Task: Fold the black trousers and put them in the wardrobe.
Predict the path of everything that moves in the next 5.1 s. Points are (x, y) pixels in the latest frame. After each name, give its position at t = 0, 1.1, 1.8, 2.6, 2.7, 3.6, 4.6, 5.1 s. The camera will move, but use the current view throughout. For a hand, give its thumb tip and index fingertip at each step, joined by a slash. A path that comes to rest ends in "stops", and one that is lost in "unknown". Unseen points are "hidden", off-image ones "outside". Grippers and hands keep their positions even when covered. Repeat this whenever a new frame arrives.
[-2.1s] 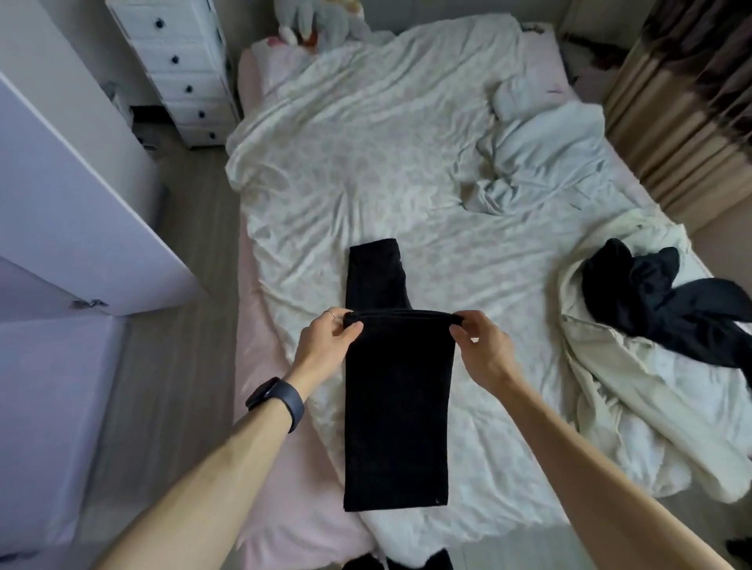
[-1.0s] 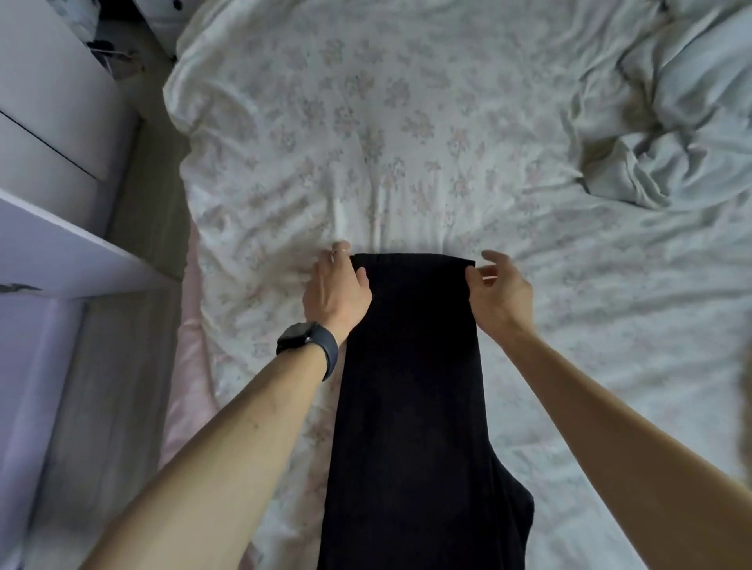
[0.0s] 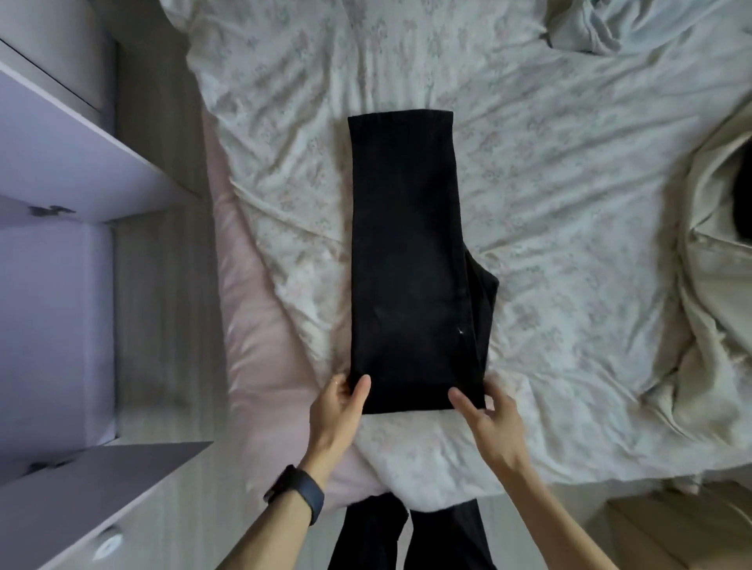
black trousers: (414, 270) (414, 287) (421, 328) outside outside (429, 412) (420, 398) (421, 402)
left hand: (368, 376)/(360, 375) (396, 428)/(403, 377) (353, 471)/(387, 436) outside outside/(397, 567) (356, 331)/(364, 322) (411, 378)/(396, 341) (421, 354)/(414, 333)
right hand: (451, 388)/(457, 386) (450, 439)/(451, 383) (486, 462)/(465, 437) outside outside/(517, 555) (453, 313)/(449, 312) (427, 374)/(438, 337) (462, 476)/(467, 478)

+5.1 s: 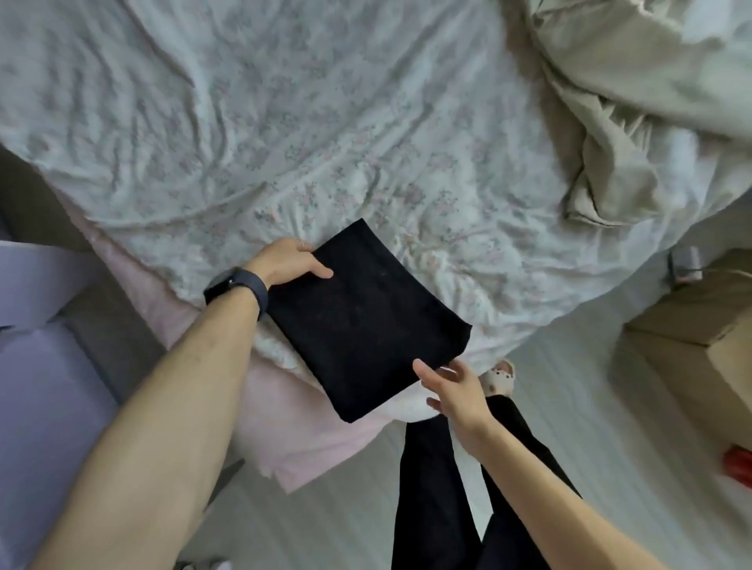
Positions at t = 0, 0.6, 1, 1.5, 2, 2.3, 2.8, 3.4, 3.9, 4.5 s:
black trousers: (364, 320) (362, 261) (362, 260) (327, 292) hidden hidden hidden hidden hidden hidden
left hand: (330, 276)/(323, 261) (305, 285)/(299, 285) (294, 282)/(284, 268) (231, 353)/(207, 318) unknown
right hand: (415, 363)/(429, 363) (406, 208)/(414, 191) (428, 241)/(418, 192) (414, 248)/(390, 176) unknown

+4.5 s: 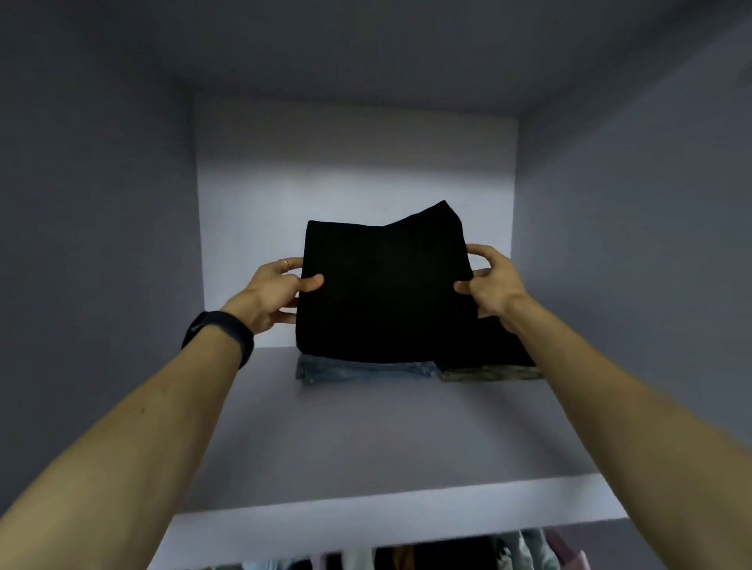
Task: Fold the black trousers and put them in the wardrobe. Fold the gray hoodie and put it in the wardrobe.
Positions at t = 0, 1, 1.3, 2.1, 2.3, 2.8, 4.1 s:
black trousers: (385, 291) (360, 321) (356, 325) (356, 325) (356, 325) (356, 325) hidden
left hand: (321, 278)/(315, 263) (312, 322)/(299, 331) (342, 301)/(330, 284) (345, 329)/(335, 313) (344, 333)/(333, 318) (318, 368)/(310, 338) unknown
right hand: (457, 287)/(460, 250) (406, 324)/(418, 317) (365, 300)/(370, 283) (356, 330)/(361, 320) (356, 336)/(365, 327) (365, 355)/(356, 340) unknown

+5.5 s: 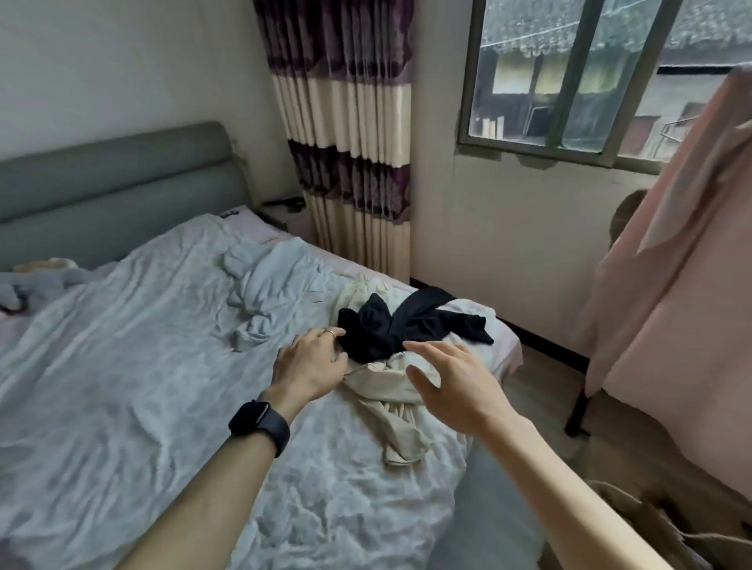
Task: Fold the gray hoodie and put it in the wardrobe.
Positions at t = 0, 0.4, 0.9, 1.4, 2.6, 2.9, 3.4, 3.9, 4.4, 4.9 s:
light gray hoodie with dog print: (273, 288) (273, 288) (273, 288) (273, 288) (279, 279) (273, 295) (297, 387) (291, 358) (298, 355) (277, 382)
left hand: (344, 350)/(343, 329) (320, 305)/(314, 292) (280, 308)/(273, 303) (280, 343)/(272, 336) (269, 317)/(272, 321) (260, 342)/(264, 342) (284, 501)/(285, 500) (318, 348)/(306, 347) (315, 347)/(316, 350) (217, 439)/(221, 450)
right hand: (410, 365)/(404, 339) (386, 300)/(377, 285) (322, 289)/(315, 285) (303, 334)/(295, 327) (289, 301)/(292, 313) (289, 324)/(297, 333) (364, 451)/(367, 455) (337, 338)/(340, 341) (343, 361)/(343, 361) (287, 354)/(303, 361)

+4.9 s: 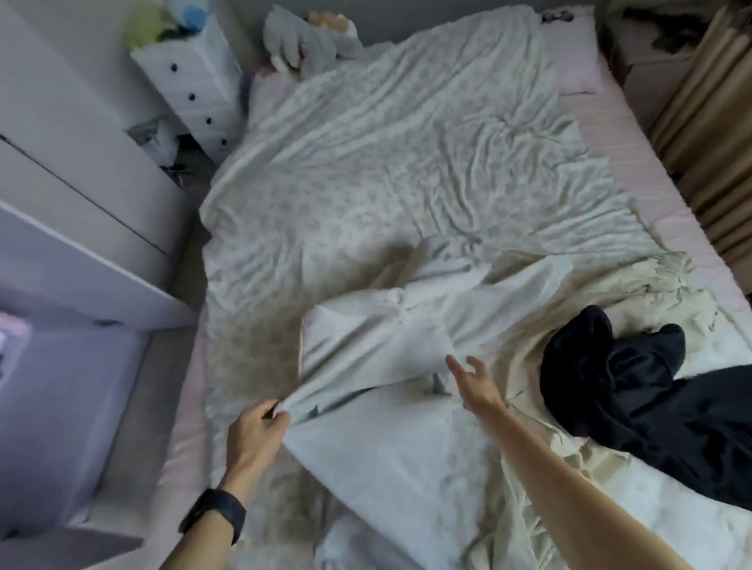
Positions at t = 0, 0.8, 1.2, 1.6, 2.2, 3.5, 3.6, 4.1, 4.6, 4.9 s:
light gray hoodie with dog print: (399, 388) (328, 418) (331, 398) (310, 377) (296, 388) hidden hidden hidden (243, 560) (290, 471)
left hand: (284, 415)/(283, 426) (301, 389)/(296, 359) (276, 347)/(277, 350) (248, 355)/(237, 356) (219, 353)/(212, 354) unknown
right hand: (443, 353)/(463, 360) (376, 386)/(401, 379) (357, 320)/(360, 323) (335, 313)/(337, 312) (315, 309)/(322, 310) unknown

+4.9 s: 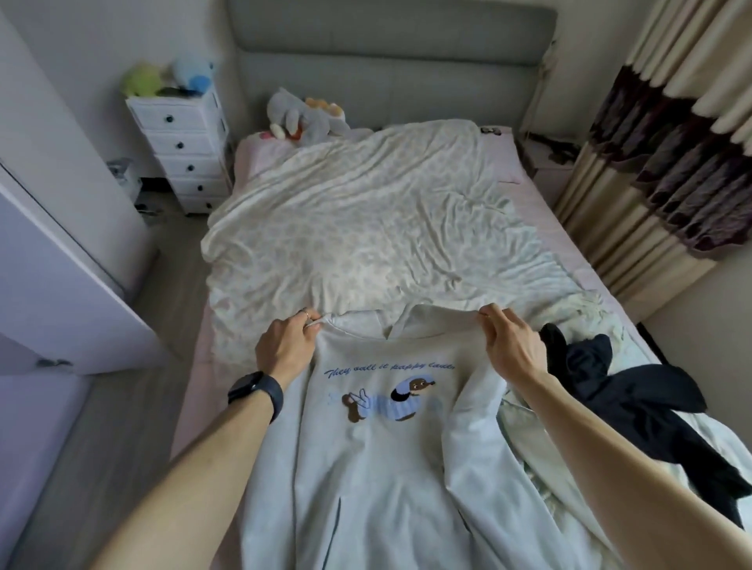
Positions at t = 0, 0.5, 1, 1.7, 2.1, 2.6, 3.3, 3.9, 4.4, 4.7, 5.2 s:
light gray hoodie with dog print: (385, 429) (392, 389) (383, 384) (382, 360) (379, 386) (384, 415) (340, 460) (341, 426) (348, 406) (329, 409) (307, 414)
left hand: (317, 321)/(317, 320) (323, 298)/(324, 292) (357, 305)/(342, 297) (346, 266)/(337, 257) (313, 366)/(298, 355) (284, 552)/(260, 544) outside (131, 502)/(126, 483) (177, 472)/(173, 455) (161, 473)/(155, 480) (171, 489)/(170, 468)
right hand: (484, 314)/(484, 315) (470, 292)/(468, 289) (422, 305)/(430, 304) (410, 265)/(415, 260) (378, 366)/(382, 353) (346, 516)/(342, 483) (251, 518)/(272, 501) (268, 508)/(277, 500) (238, 413)/(229, 404) (229, 402)/(226, 397) (237, 446)/(241, 427)

